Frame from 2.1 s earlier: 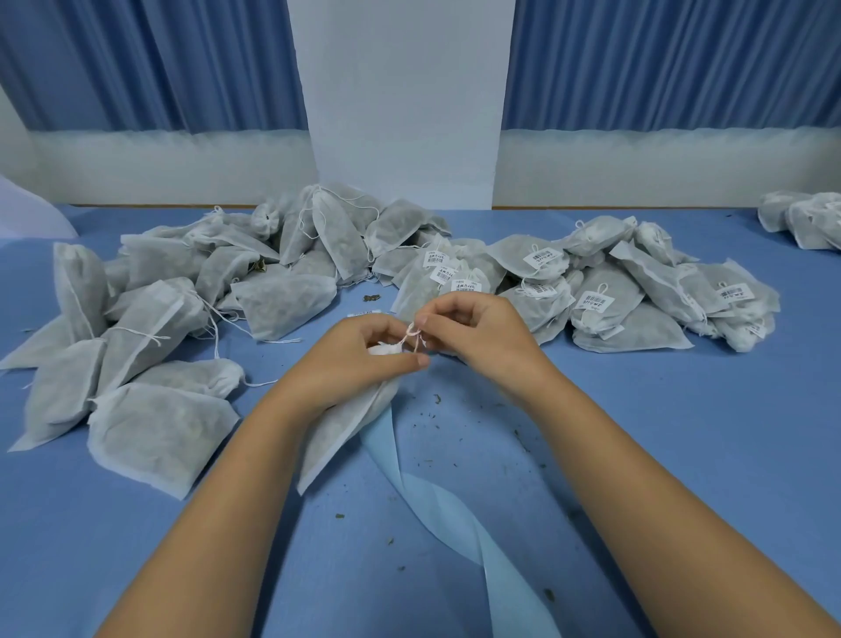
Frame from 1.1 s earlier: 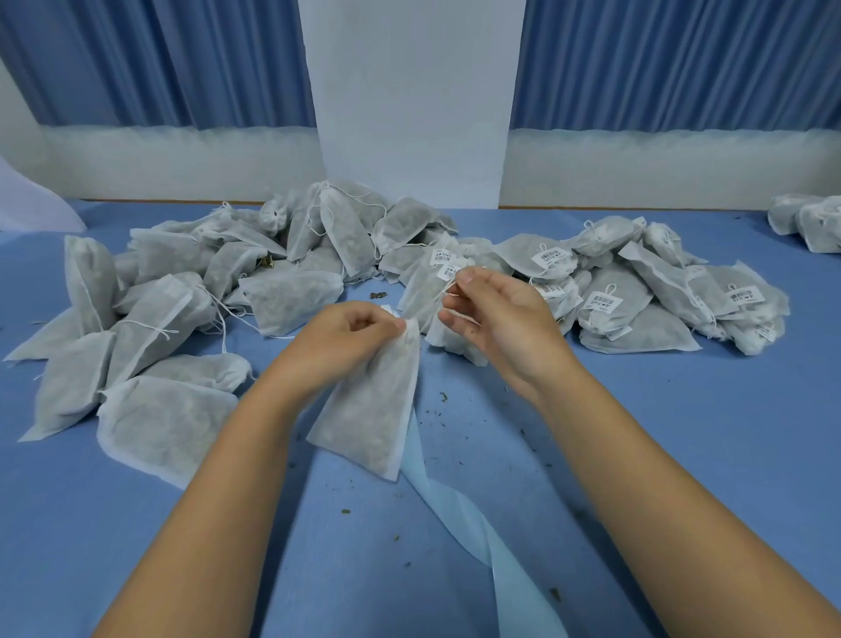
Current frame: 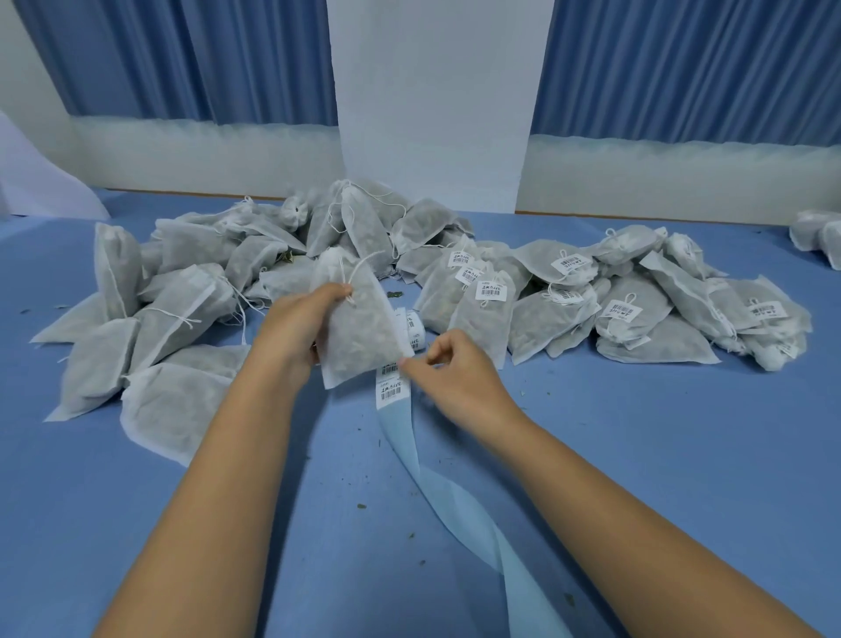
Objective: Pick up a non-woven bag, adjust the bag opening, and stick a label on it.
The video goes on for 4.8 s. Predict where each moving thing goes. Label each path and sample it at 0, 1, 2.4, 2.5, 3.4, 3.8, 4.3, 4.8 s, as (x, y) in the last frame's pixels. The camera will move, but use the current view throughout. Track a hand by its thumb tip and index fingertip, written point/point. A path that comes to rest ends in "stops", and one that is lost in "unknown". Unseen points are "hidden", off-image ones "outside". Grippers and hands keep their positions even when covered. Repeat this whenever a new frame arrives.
white non-woven drawstring bag: (359, 326) (375, 345) (425, 386) (435, 386) (439, 377) (429, 370) (453, 378) (492, 329)
label roll with blue backing strip: (453, 502) (463, 469) (477, 498) (481, 498) (480, 500) (480, 497) (486, 498) (459, 492)
white barcode label: (392, 391) (427, 352) hidden hidden (449, 337) (442, 327) (448, 339) (500, 299)
left hand: (352, 289)/(349, 296) (404, 322)/(418, 332) (445, 351)/(443, 360) (452, 353)/(446, 362) (446, 357)/(441, 361) (435, 322)/(439, 341) (441, 320)/(449, 338) (369, 283)/(377, 331)
right hand: (397, 360)/(426, 359) (431, 346)/(431, 326) (445, 324)/(462, 274) (450, 318)/(468, 273) (448, 325)/(451, 327) (448, 322)/(444, 309) (454, 331)/(453, 332) (508, 309)/(510, 300)

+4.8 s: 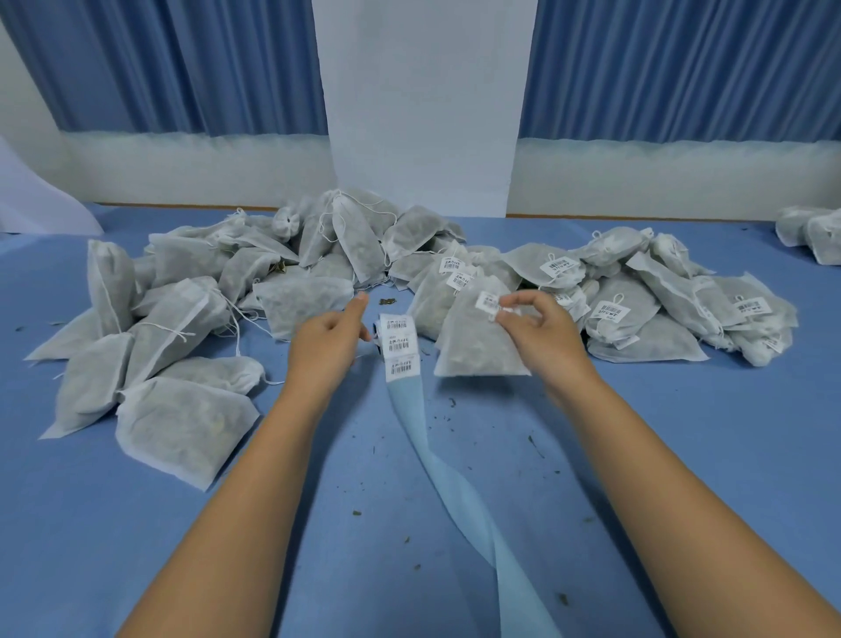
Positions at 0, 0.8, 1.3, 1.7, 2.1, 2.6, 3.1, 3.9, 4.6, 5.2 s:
white non-woven drawstring bag: (478, 334) (466, 375) (468, 391) stops
white non-woven drawstring bag: (213, 374) (211, 375) (246, 373) (244, 374) (325, 377) (341, 396) (366, 397) (391, 402) stops
white barcode label: (489, 304) (493, 320) (496, 329) (496, 329) hidden hidden hidden hidden hidden hidden
left hand: (360, 291)/(369, 338) (337, 350)/(335, 366) (386, 342)/(390, 341) (388, 344)/(394, 341) (372, 346)/(371, 348) (395, 332)/(406, 341) (411, 338)/(422, 354) (432, 337)/(441, 359) (415, 327)/(424, 347) (425, 334)/(432, 343)
right hand: (498, 313)/(499, 304) (473, 341)/(465, 334) (413, 349)/(411, 314) (421, 340)/(415, 349) (471, 289)/(461, 299) (480, 319)/(473, 293) (437, 327)/(431, 324) (429, 331)/(421, 301) (456, 331)/(447, 328) (432, 350)/(434, 360)

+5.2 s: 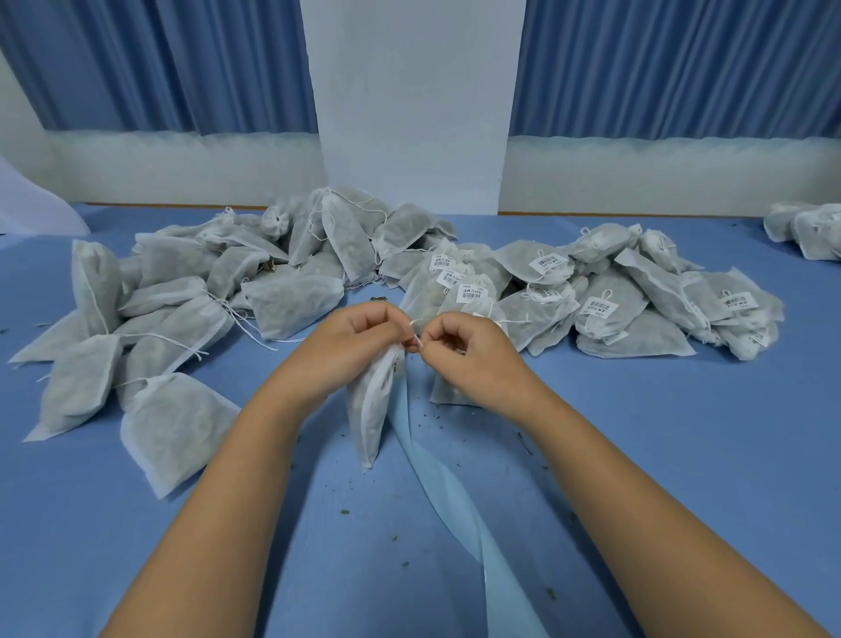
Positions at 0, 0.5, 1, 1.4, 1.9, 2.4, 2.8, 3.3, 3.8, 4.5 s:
white non-woven drawstring bag: (372, 401) (367, 401) (364, 402) (366, 402) (367, 401) (365, 407) (367, 407) (374, 419) (380, 427) (384, 349)
left hand: (413, 331)/(419, 341) (407, 331)/(413, 347) (408, 338)/(407, 347) (410, 338)/(418, 350) (399, 334)/(417, 342) (431, 356)/(423, 347) (423, 342)/(420, 354) (419, 351)/(413, 360) (436, 362)/(420, 370) (378, 284)/(373, 299)
right hand: (420, 348)/(421, 358) (411, 344)/(416, 330) (412, 347)/(409, 357) (417, 335)/(412, 347) (419, 341)/(412, 331) (415, 332)/(416, 329) (442, 306)/(440, 313) (443, 318)/(456, 323) (451, 313)/(465, 316) (417, 309)/(420, 313)

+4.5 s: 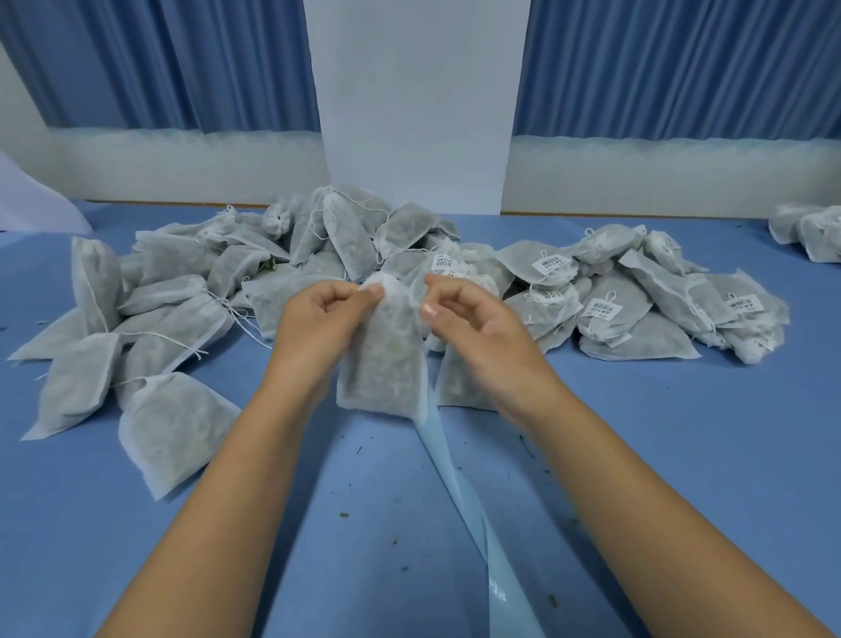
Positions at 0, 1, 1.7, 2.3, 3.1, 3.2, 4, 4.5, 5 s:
white non-woven drawstring bag: (385, 350) (349, 326) (351, 338) (360, 348) (390, 357) (401, 375) (425, 373) (417, 370) (414, 375)
white barcode label: (392, 371) (392, 371) (406, 357) (412, 366) hidden hidden hidden (430, 324) (421, 330)
left hand: (380, 284)/(374, 299) (348, 297)/(350, 301) (371, 320)/(387, 317) (367, 331)/(403, 342) (400, 331)/(403, 339) (414, 335)/(413, 353) (439, 351)/(434, 357) (428, 341)/(425, 330) (416, 314)/(421, 334)
right hand: (419, 310)/(422, 314) (404, 355)/(423, 352) (419, 349)/(414, 333) (429, 358)/(415, 346) (456, 305)/(461, 276) (438, 311)/(463, 268) (452, 294)/(472, 264) (438, 311)/(436, 315) (427, 323)/(440, 298)

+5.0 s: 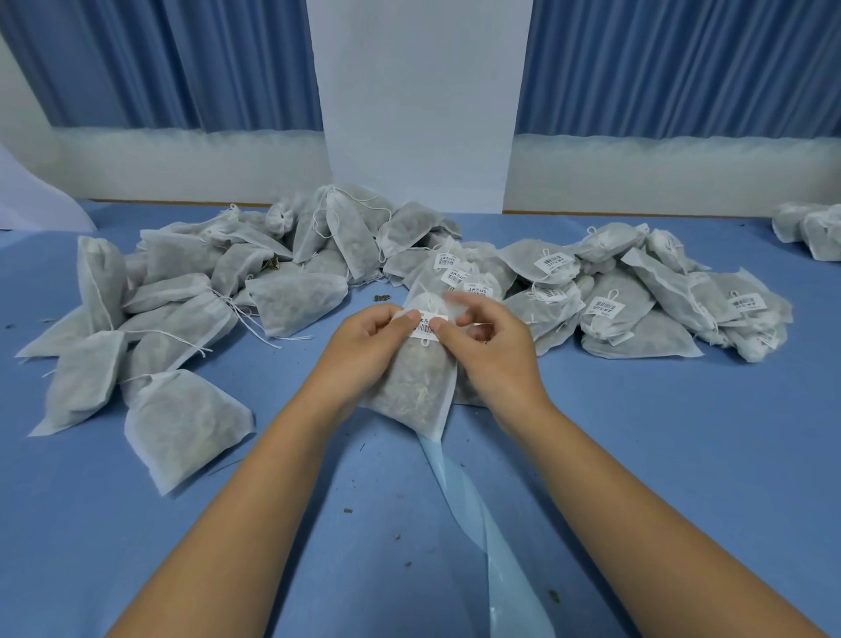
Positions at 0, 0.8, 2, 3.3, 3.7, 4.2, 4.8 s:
white non-woven drawstring bag: (418, 372) (449, 311) (470, 311) (469, 291) stops
white non-woven drawstring bag: (296, 300) (296, 300) (293, 293) (388, 301) (377, 347) (349, 392) (359, 391)
white barcode label: (424, 328) (454, 274) (473, 284) stops
left hand: (419, 312)/(425, 332) (371, 276)/(393, 299) (307, 331)/(298, 308) (341, 303)/(336, 298) (360, 306)/(356, 280) (404, 339)/(410, 350) (389, 307)/(402, 310)
right hand: (430, 320)/(443, 296) (476, 302)/(477, 279) (461, 340)/(458, 303) (448, 309)/(449, 296) (421, 336)/(414, 329) (429, 332)/(419, 318) (413, 339)/(403, 336)

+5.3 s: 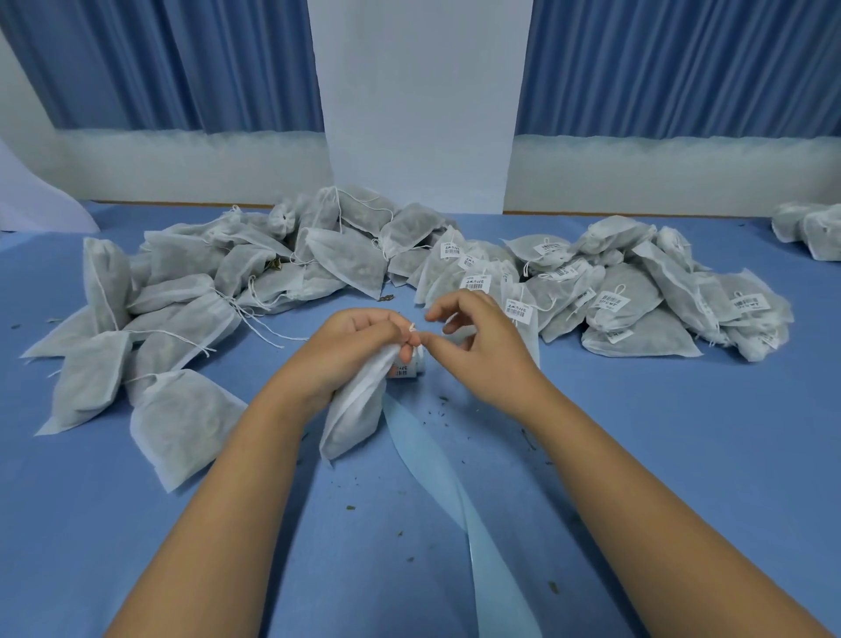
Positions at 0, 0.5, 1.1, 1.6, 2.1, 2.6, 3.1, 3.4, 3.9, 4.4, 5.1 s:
white non-woven drawstring bag: (357, 401) (361, 401) (375, 406) (370, 407) (367, 407) (366, 408) (370, 413) (377, 415) (390, 409) (391, 353) (341, 350)
left hand: (404, 337)/(419, 348) (401, 330)/(414, 340) (404, 331)/(415, 347) (408, 335)/(416, 344) (404, 333)/(419, 346) (438, 344)/(431, 346) (426, 339)/(422, 357) (424, 342)/(422, 359) (417, 332)/(418, 351) (376, 275)/(377, 295) (344, 309)/(344, 316)
right hand: (422, 337)/(423, 322) (412, 343)/(412, 348) (425, 348)/(416, 335) (421, 343)/(416, 352) (424, 342)/(414, 339) (417, 331)/(415, 330) (440, 308)/(436, 314) (452, 311)/(453, 317) (471, 277)/(464, 283) (398, 338)/(398, 340) (362, 382)/(395, 378)

